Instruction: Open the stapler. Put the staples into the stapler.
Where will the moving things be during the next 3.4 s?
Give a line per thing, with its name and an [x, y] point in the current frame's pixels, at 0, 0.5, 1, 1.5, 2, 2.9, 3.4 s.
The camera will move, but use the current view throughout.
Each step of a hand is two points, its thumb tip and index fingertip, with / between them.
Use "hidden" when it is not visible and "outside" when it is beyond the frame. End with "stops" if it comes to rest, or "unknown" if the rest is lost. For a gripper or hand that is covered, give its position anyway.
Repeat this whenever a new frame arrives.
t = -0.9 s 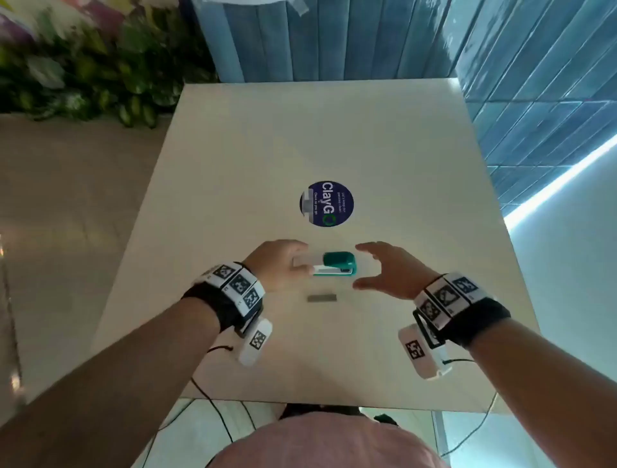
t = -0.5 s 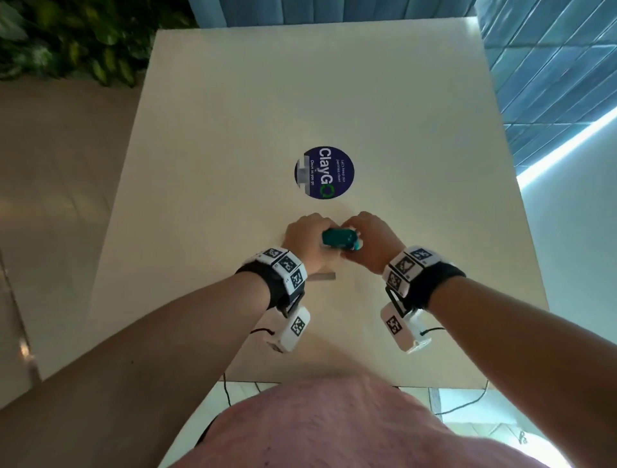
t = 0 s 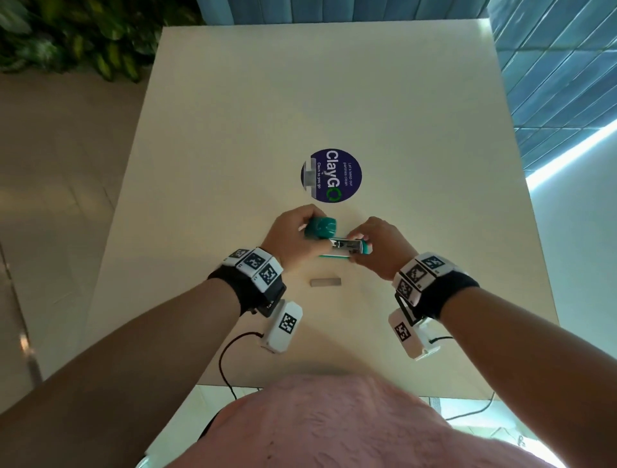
teal and white stapler: [335, 241] [314, 246] [315, 245] [313, 246] [312, 245] [311, 245] [305, 244]
strip of metal staples: [326, 282] [326, 282] [326, 282] [339, 239] [340, 244] hidden hidden
left hand: [329, 245]/[325, 233] [257, 243]/[252, 233] [325, 253]/[325, 237] [322, 253]/[323, 237] [321, 254]/[323, 238] [308, 255]/[314, 237] [247, 243]/[252, 227]
right hand: [350, 256]/[347, 240] [351, 258]/[348, 241] [323, 297]/[315, 273] [335, 242]/[334, 239] [337, 248]/[335, 243] [342, 256]/[338, 242] [346, 257]/[344, 239]

